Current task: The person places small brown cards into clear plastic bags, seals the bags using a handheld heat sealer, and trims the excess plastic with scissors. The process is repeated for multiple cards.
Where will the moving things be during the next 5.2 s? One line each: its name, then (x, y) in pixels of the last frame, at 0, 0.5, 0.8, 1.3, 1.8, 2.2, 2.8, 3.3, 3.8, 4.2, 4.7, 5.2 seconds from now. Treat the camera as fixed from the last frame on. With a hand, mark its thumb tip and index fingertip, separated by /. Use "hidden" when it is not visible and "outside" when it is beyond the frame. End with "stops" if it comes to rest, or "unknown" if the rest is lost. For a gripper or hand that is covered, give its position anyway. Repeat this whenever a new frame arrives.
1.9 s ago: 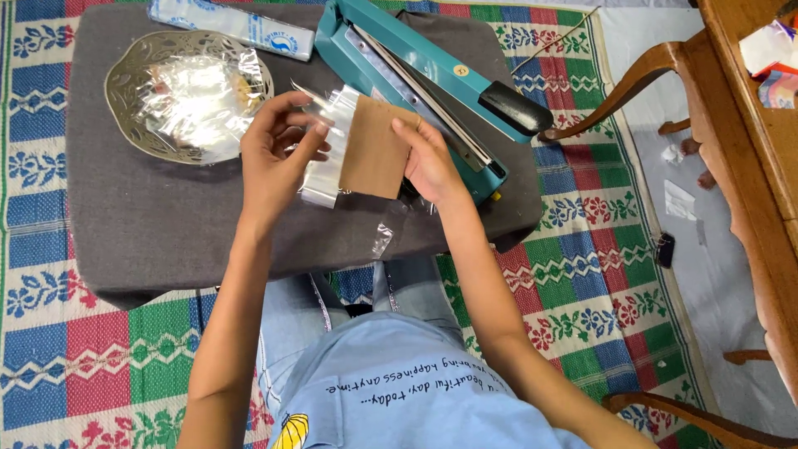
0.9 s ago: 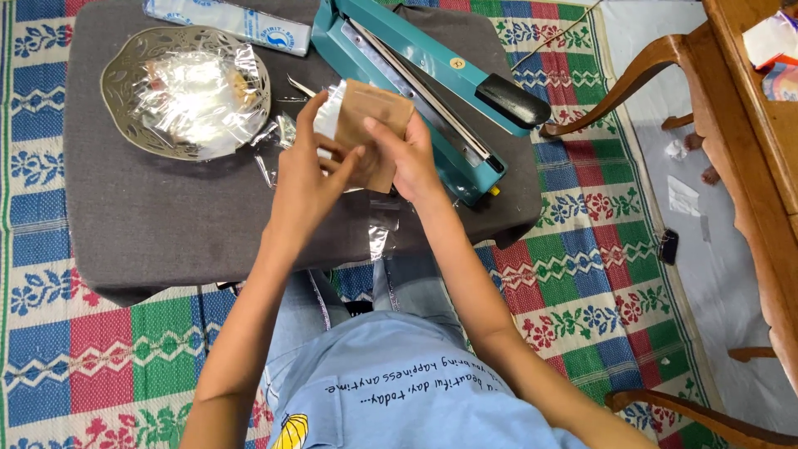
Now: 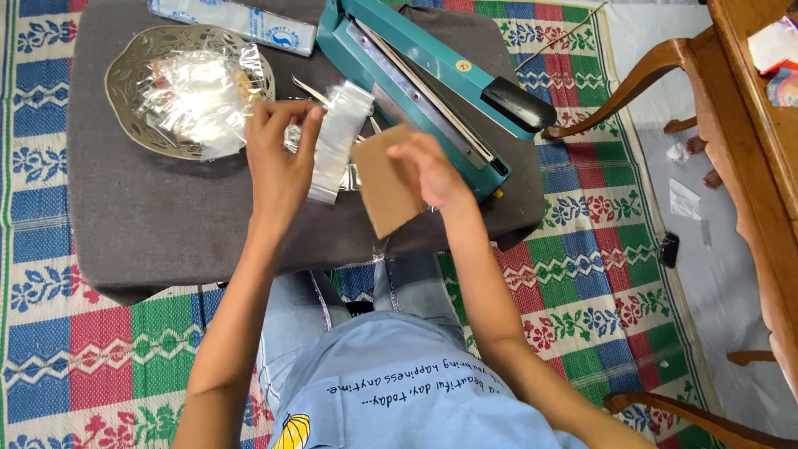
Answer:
brown card: (390, 181) (381, 152) (380, 164) (382, 186) (415, 201) (419, 202) (390, 159) (373, 178) (371, 168) (349, 178) (378, 189) (400, 207)
clear plastic bag: (334, 131) (362, 151) (342, 153) (365, 162) (392, 150) (381, 142) (356, 165) (332, 166) (347, 153) (336, 166) (365, 175) (333, 125)
left hand: (320, 110)/(323, 113) (347, 141)/(354, 133) (351, 129)/(343, 111) (329, 128)/(339, 85) (352, 126)/(364, 99) (350, 113)/(365, 110) (357, 121)/(366, 109) (356, 97)/(366, 96) (343, 109)/(335, 144) (343, 119)/(339, 120) (352, 146)/(358, 140) (331, 87)/(331, 95)
right hand: (374, 148)/(394, 132) (389, 103)/(375, 106) (365, 135)/(374, 127) (377, 167)/(368, 147) (410, 168)/(399, 154) (406, 152)/(405, 169) (409, 113)/(387, 116) (366, 145)/(364, 137) (366, 153)/(370, 125) (360, 169)/(348, 129) (375, 172)/(370, 143) (376, 155)/(361, 182)

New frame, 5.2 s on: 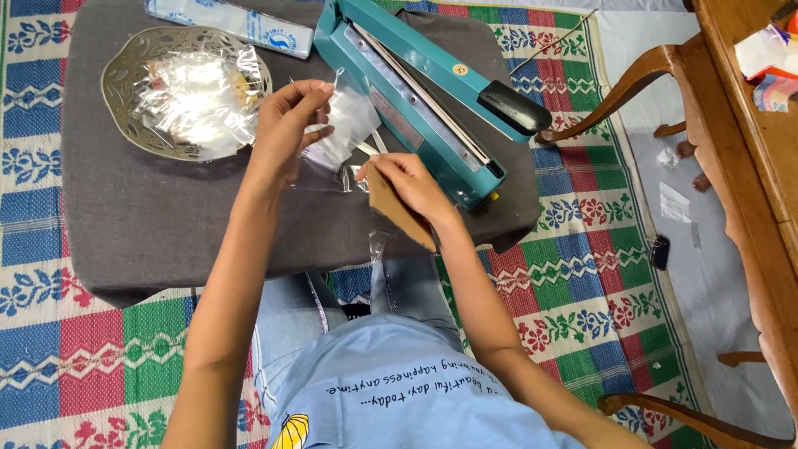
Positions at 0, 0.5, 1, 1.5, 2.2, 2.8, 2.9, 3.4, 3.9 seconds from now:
brown card: (398, 207) (400, 195) (395, 208) (413, 177) (400, 181) (380, 169) (383, 165) (376, 158) (377, 158)
clear plastic bag: (339, 122) (318, 131) (271, 173) (274, 236) (274, 236) (274, 236) (274, 236) (274, 237) (284, 229)
clear plastic bag: (379, 244) (379, 244) (379, 244) (375, 228) (324, 103) (381, 147) (378, 154) hidden hidden
left hand: (331, 88)/(330, 96) (317, 107)/(315, 100) (281, 168)/(290, 151) (378, 229)/(382, 206) (315, 73)/(346, 82) (340, 91)/(388, 105) (344, 96)/(369, 97) (301, 220)/(291, 191) (325, 209)/(318, 184)
right hand: (374, 156)/(359, 182) (374, 142)/(361, 142) (378, 169)/(371, 163) (411, 131)/(399, 143) (410, 152)/(399, 153) (395, 139)/(386, 135) (397, 137)/(388, 134) (387, 133)/(383, 133) (389, 133)/(383, 131)

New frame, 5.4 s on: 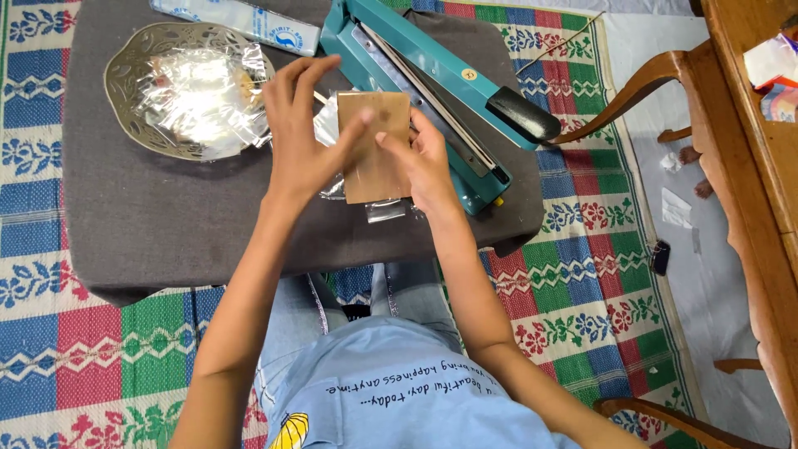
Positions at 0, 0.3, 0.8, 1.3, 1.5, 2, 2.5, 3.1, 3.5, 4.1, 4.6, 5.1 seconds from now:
brown card: (375, 147) (377, 140) (367, 126) (364, 128) (361, 130) (366, 132) (345, 126) (347, 125) (348, 129) (351, 132) (345, 134) (335, 127)
black-handled scissors: (412, 186) (412, 186) (412, 186) (412, 186) (412, 186) (412, 186) (412, 186) (412, 186) (412, 186) (412, 186) (405, 173) (400, 162)
clear plastic bag: (378, 160) (377, 147) (369, 134) (363, 133) (361, 133) (367, 132) (347, 128) (347, 129) (350, 130) (351, 131) (347, 135) (336, 125)
left hand: (369, 113)/(341, 63) (383, 164)/(351, 77) (381, 151)/(318, 63) (379, 169)/(317, 67) (386, 173)/(307, 64) (379, 194)/(385, 86) (358, 186)/(354, 80) (365, 180)/(374, 121) (369, 181)/(380, 160) (370, 187)/(381, 148) (364, 194)/(376, 160) (355, 183)/(369, 144)
right hand: (378, 132)/(383, 108) (384, 113)/(383, 104) (377, 101)/(375, 83) (375, 99)/(372, 85) (375, 102)/(371, 90) (391, 97)/(383, 88) (388, 129)/(380, 122) (382, 133)/(379, 125) (383, 134)/(381, 127) (386, 136)/(384, 130) (379, 142)/(378, 135) (398, 178)/(402, 162)

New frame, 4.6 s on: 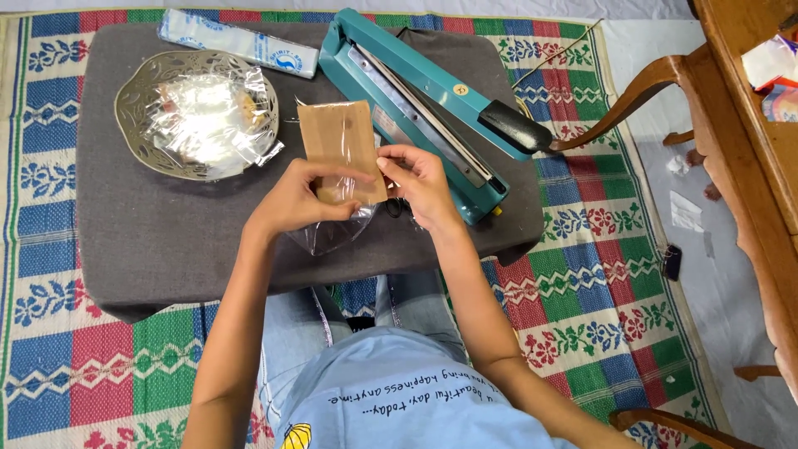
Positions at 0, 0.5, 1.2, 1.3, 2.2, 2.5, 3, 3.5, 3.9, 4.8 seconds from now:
brown card: (342, 153) (330, 147) (333, 154) (331, 154) (327, 157) (326, 152) (330, 161) (338, 163) (347, 184) (348, 190)
black-handled scissors: (401, 188) (397, 177) (399, 177) (399, 180) (415, 164) (411, 182) (405, 169) (400, 171) (405, 153) (408, 160)
clear plastic bag: (340, 155) (329, 147) (332, 154) (330, 154) (327, 156) (326, 152) (329, 161) (337, 162) (347, 181) (347, 187)
left hand: (361, 210)/(371, 177) (351, 200)/(364, 163) (352, 209)/(363, 174) (351, 210)/(362, 175) (345, 212)/(358, 175) (341, 211)/(342, 184) (344, 221)/(342, 196) (350, 224)/(349, 203) (351, 240)/(350, 225) (349, 251)/(350, 237)
right hand: (375, 159)/(374, 153) (396, 193)/(400, 177) (419, 192)/(413, 181) (414, 200)/(415, 172) (434, 174)/(406, 180) (439, 176)/(408, 192) (441, 156)/(402, 178) (438, 154)/(400, 187) (446, 132)/(409, 172) (448, 142)/(420, 174)

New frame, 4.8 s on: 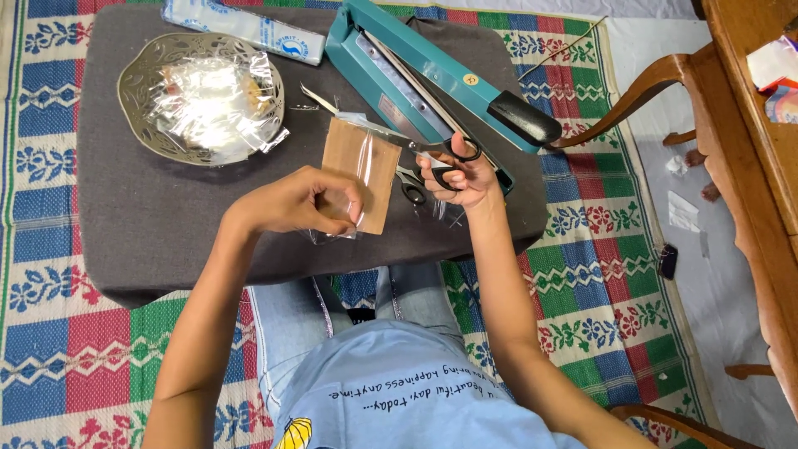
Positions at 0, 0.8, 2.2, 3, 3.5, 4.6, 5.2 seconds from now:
brown card: (359, 176) (357, 161) (340, 192) stops
black-handled scissors: (418, 148) (414, 124) (393, 170) hidden hidden hidden hidden
clear plastic bag: (357, 173) (354, 165) (322, 155) (336, 170) (356, 140) (395, 121) (401, 124)
left hand: (357, 238)/(359, 224) (360, 216)/(370, 202) (302, 175)/(331, 105) (330, 212)/(362, 117) (338, 173)/(346, 135) (377, 146)/(378, 128) (386, 134)/(385, 116)
right hand: (457, 132)/(427, 164) (451, 105)/(408, 142) (395, 185)/(402, 166) (343, 161)/(342, 149) (373, 135)/(391, 124) (405, 136)/(423, 103) (416, 137)/(428, 105)

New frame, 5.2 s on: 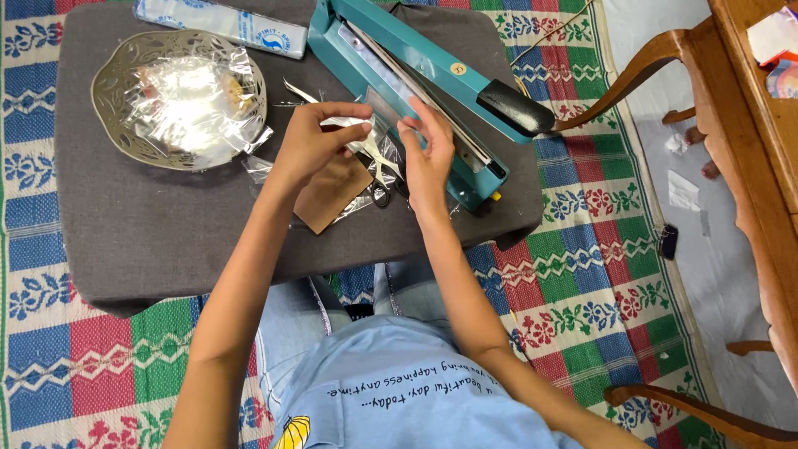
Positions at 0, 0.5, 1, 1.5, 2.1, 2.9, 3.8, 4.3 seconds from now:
right hand: (404, 130)/(415, 96) (409, 146)/(402, 117) (494, 139)/(502, 113) (507, 140)/(522, 116) (496, 157)/(505, 133) (487, 170)/(497, 147) stops

